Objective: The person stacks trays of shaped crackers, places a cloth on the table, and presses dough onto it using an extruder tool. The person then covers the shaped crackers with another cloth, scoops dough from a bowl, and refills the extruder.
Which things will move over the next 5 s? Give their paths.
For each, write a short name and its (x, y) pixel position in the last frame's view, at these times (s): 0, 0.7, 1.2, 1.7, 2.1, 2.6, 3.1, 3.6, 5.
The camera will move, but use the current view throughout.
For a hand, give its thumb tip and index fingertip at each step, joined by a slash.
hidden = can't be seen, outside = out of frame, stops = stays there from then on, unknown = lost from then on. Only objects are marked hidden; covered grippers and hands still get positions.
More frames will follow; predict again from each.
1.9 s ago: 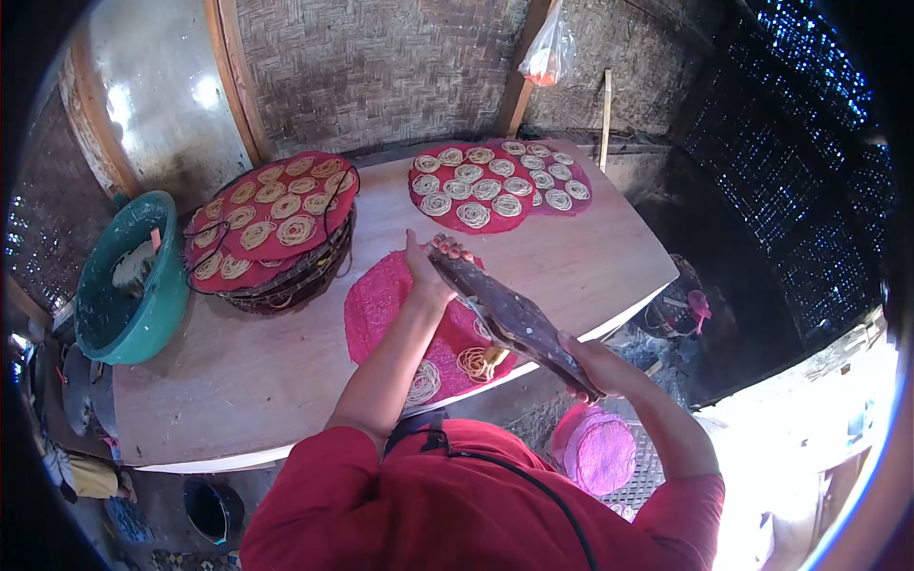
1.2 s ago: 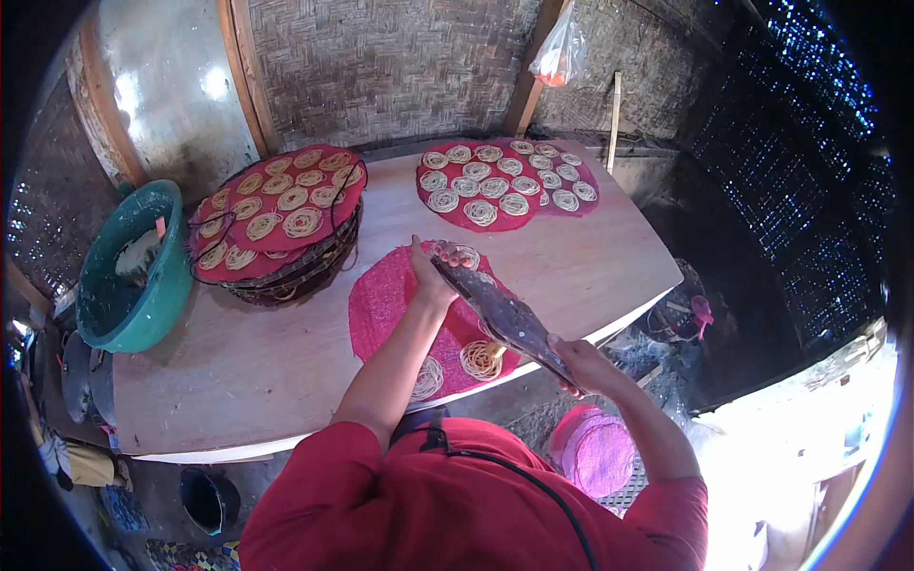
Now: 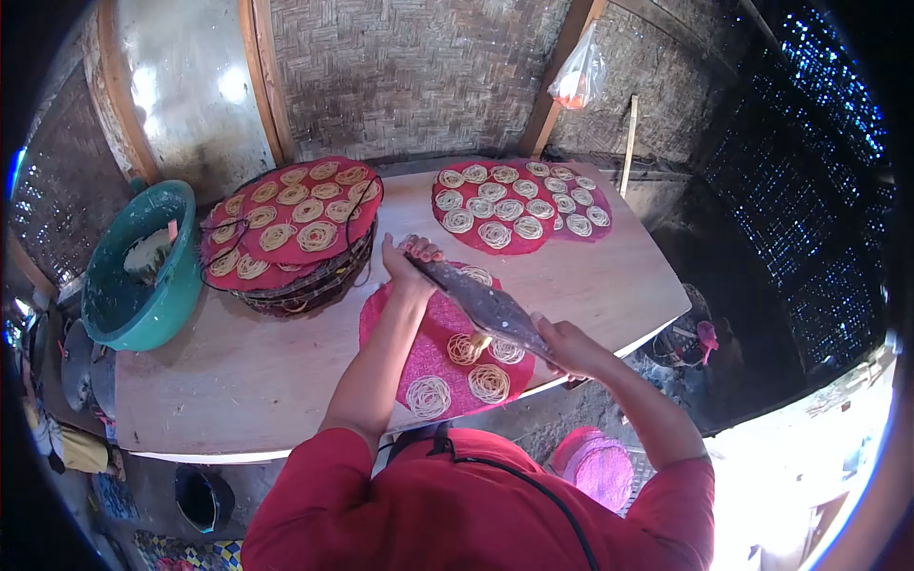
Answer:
wooden extruder handle with white plunger: (490, 305) (488, 308) (486, 289) (483, 295) (475, 296) (490, 287) (497, 299) (404, 406) (325, 327)
wooden extruder handle with brass barrel: (481, 331) (482, 332) (477, 311) (474, 313) (468, 313) (485, 306) (490, 323) (392, 455) (139, 426)
left hand: (385, 228)/(405, 246) (394, 229)/(410, 249) (402, 203)/(423, 219) (466, 286)/(475, 308) (461, 289)/(470, 308) (469, 346)/(460, 326) (466, 349)/(449, 292) (459, 453)/(465, 429) (161, 415)/(162, 399)
right hand: (533, 312)/(542, 356) (535, 319)/(542, 359) (531, 305)/(532, 333) (533, 309)/(530, 336) (522, 312)/(520, 324) (540, 314)/(536, 333) (559, 338)/(548, 360) (510, 417)/(522, 420) (338, 359)/(320, 347)

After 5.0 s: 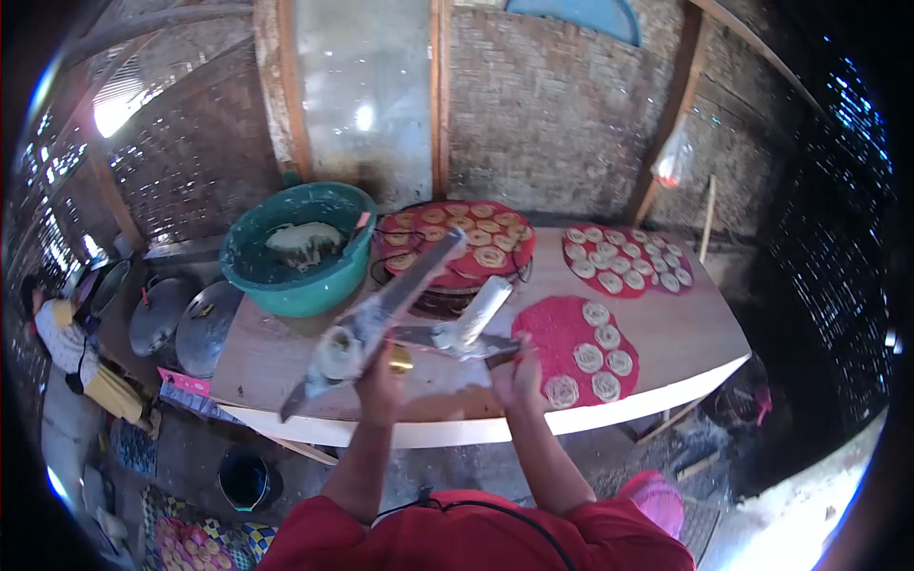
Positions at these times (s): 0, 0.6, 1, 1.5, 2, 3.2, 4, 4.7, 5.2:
wooden extruder handle with white plunger: (461, 338) (265, 304) stops
wooden extruder handle with brass barrel: (347, 350) (233, 336) (215, 303) (189, 294) (245, 317) (280, 279) (333, 278) (312, 276) (312, 279)
dough spatula with pinkish handle: (351, 240) (351, 240) (351, 240) (332, 258) (346, 265) (340, 233) (341, 249) (315, 266) (307, 260)
left hand: (387, 342)/(390, 330) (247, 334)/(245, 333) (226, 303)/(224, 299) (211, 294)/(210, 280) (252, 304)/(249, 294) (294, 278)/(287, 256) (342, 277)/(333, 262) (327, 276)/(315, 264) (327, 285)/(314, 268)
right hand: (532, 332)/(516, 324) (450, 327)/(448, 310) (341, 322)/(316, 309) (319, 230)/(314, 227) (333, 224)/(339, 224) (308, 180)/(324, 185) (325, 236)/(326, 222) (305, 257)/(302, 238) (302, 252)/(300, 239)

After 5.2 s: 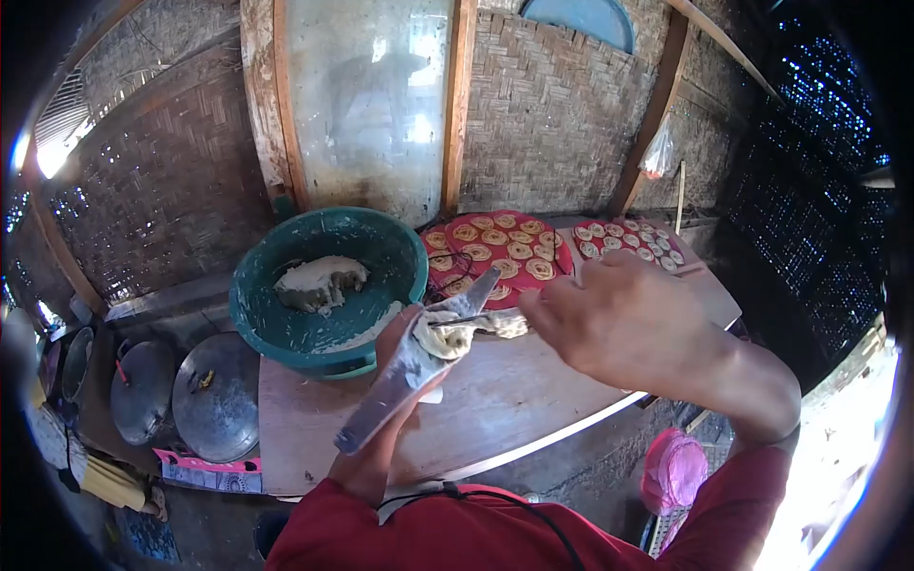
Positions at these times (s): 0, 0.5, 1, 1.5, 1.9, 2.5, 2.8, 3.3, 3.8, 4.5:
wooden extruder handle with white plunger: (430, 395) (430, 395) (430, 395) (430, 395) (430, 395) (637, 354) (716, 343) (725, 372) (704, 324) (659, 306)
wooden extruder handle with brass barrel: (440, 337) (408, 326) (389, 328) (271, 357) (199, 404) (494, 351) (618, 386) (663, 401) (678, 334) (638, 329)
dough spatula with pinkish handle: (493, 323) (472, 289) (441, 313) (388, 215) (399, 248) (412, 282) stops
left hand: (463, 340)/(441, 323) (436, 328)/(416, 303) (406, 323)/(388, 307) (297, 345)/(265, 331) (202, 383)/(206, 380) (495, 349)/(496, 334) (636, 398)/(634, 381) (675, 422)/(669, 411) (683, 294)/(655, 256) (625, 268)/(622, 278)
right hand: (569, 323)/(568, 308) (561, 322)/(538, 294) (512, 343)/(483, 306) (430, 246)/(410, 228) (347, 320)/(354, 322) (648, 338)/(620, 333) (694, 378)/(720, 325) (728, 386)/(711, 365) (690, 385)/(687, 353) (673, 332)/(663, 347)

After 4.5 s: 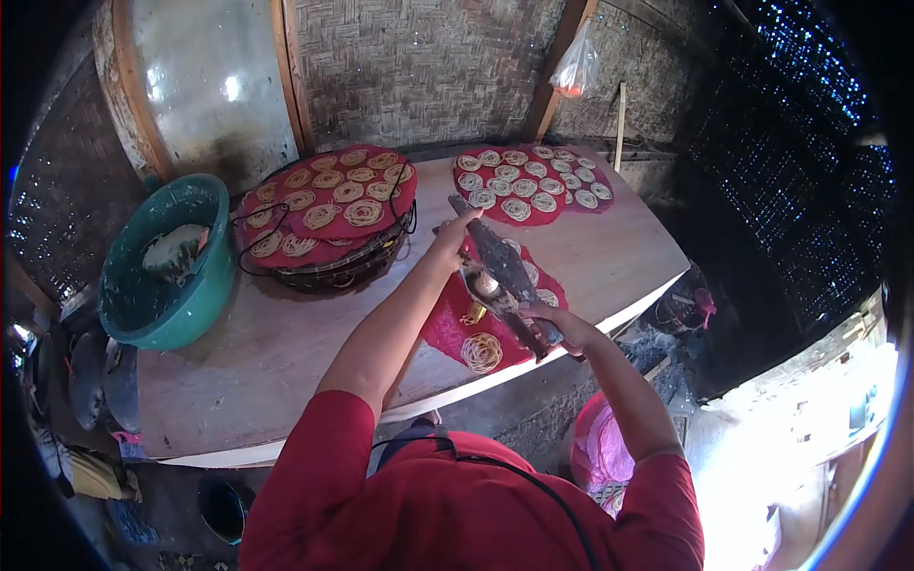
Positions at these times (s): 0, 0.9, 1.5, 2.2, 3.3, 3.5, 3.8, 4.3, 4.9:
wooden extruder handle with white plunger: (501, 261) (498, 257) (495, 247) (510, 207) (508, 217) (510, 195) (495, 188) (498, 170) (489, 189)
wooden extruder handle with brass barrel: (483, 291) (476, 287) (474, 277) (493, 239) (491, 243) (491, 227) (481, 223) (485, 209) (478, 222)
left hand: (475, 205)/(474, 218) (468, 192)/(461, 208) (476, 192)/(457, 201) (487, 163)/(481, 177) (486, 179)/(478, 185) (488, 158)/(480, 161) (475, 161)/(468, 167) (473, 144)/(464, 149) (463, 165)/(458, 168)
right hand: (526, 302)/(518, 322) (526, 302)/(522, 325) (518, 300)/(514, 319) (531, 254)/(531, 274) (527, 269)/(532, 281) (530, 241)/(522, 261) (516, 220)/(516, 252) (522, 209)/(529, 240) (513, 224)/(523, 251)

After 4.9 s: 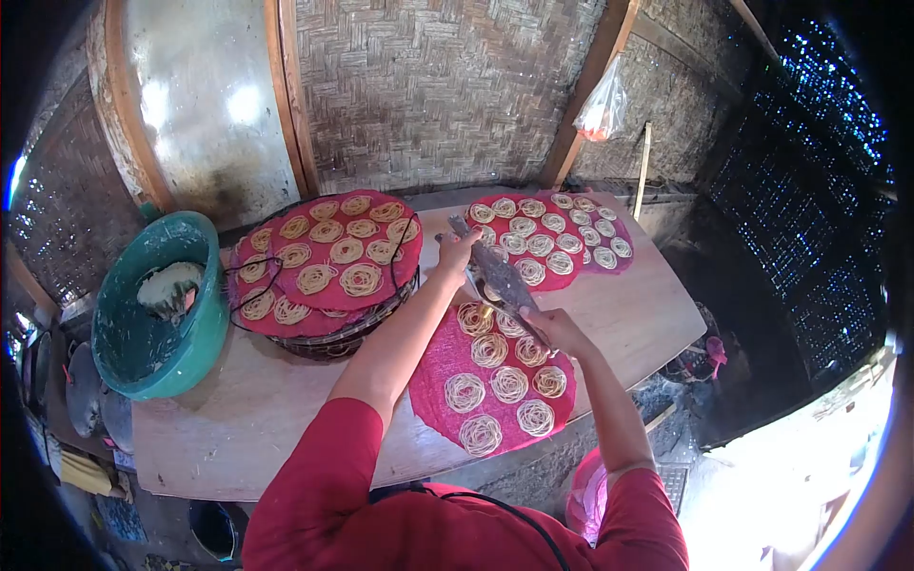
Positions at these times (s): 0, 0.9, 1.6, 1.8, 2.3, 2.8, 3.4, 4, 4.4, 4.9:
wooden extruder handle with white plunger: (500, 277) (364, 357) (520, 331) (527, 329) (508, 324) (501, 319) (486, 313) (505, 370) stops
wooden extruder handle with brass barrel: (487, 295) (363, 322) (496, 337) (506, 347) (489, 344) (484, 342) (470, 333) (493, 394) stops
round red mesh cloth with dough spirals: (490, 375) (492, 377) (523, 366) stops
left hand: (475, 226)/(469, 229) (338, 313)/(281, 248) (498, 234)/(480, 228) (501, 252)/(490, 261) (478, 243)/(466, 258) (469, 238)/(461, 252) (462, 245)/(449, 248) (426, 285)/(452, 298) (417, 273)/(439, 290) (419, 271)/(434, 294)
right hand: (525, 307)/(534, 333) (568, 362)/(573, 365) (554, 366)/(525, 363) (555, 345)/(537, 378) (536, 334)/(530, 376) (529, 333)/(533, 374) (516, 334)/(515, 366) (537, 377)/(530, 414) (538, 381)/(539, 420) (534, 388)/(535, 421)

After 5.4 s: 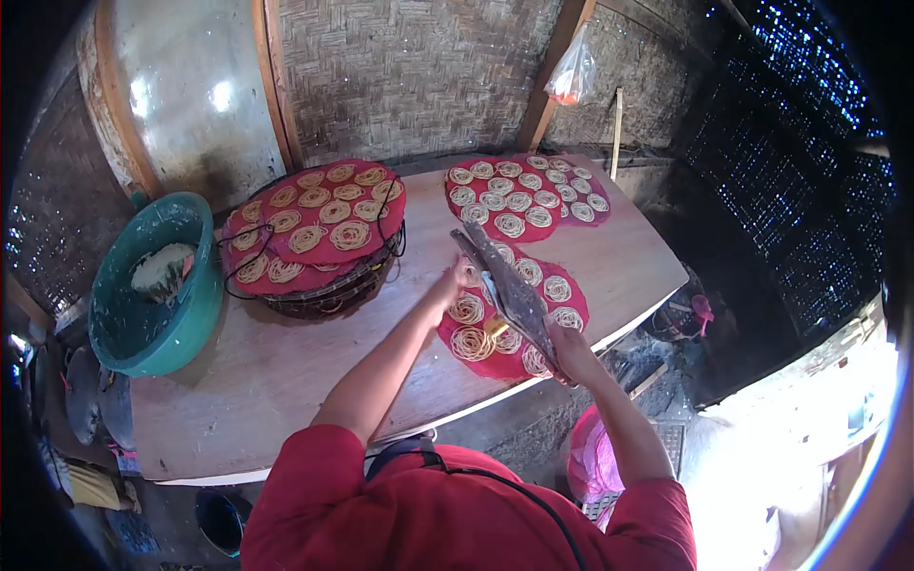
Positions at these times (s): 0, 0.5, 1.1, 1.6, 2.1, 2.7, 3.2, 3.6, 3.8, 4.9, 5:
wooden extruder handle with white plunger: (517, 297) (517, 288) (589, 339) (602, 478) (543, 531) (579, 490) (558, 480) (576, 464) (574, 474) (406, 426) (376, 407)
wooden extruder handle with brass barrel: (498, 314) (499, 303) (567, 349) (581, 480) (527, 538) (573, 495) (554, 482) (574, 465) (571, 477) (400, 440) (371, 422)
plain round pink mesh cloth: (603, 458) (603, 458) (603, 458) (603, 458) (603, 458) (603, 458) (614, 454) (609, 456) (620, 455) (544, 217) (530, 228)
left hand: (462, 256)/(476, 273) (487, 303)/(489, 310) (435, 334)/(445, 320) (482, 479)/(468, 480) (575, 505)/(568, 477) (591, 459)/(582, 459) (559, 458)/(552, 461) (576, 446)/(572, 448) (573, 451)/(566, 455) (365, 397)/(351, 399) (333, 373)/(324, 379)
right hand: (550, 314)/(548, 350) (547, 310)/(545, 339) (602, 378)/(583, 404) (573, 501)/(564, 509) (518, 555)/(535, 540) (627, 480)/(626, 483) (623, 464)/(628, 471) (622, 475)/(627, 484) (643, 470)/(645, 473) (611, 170)/(604, 156) (610, 198)/(603, 182)

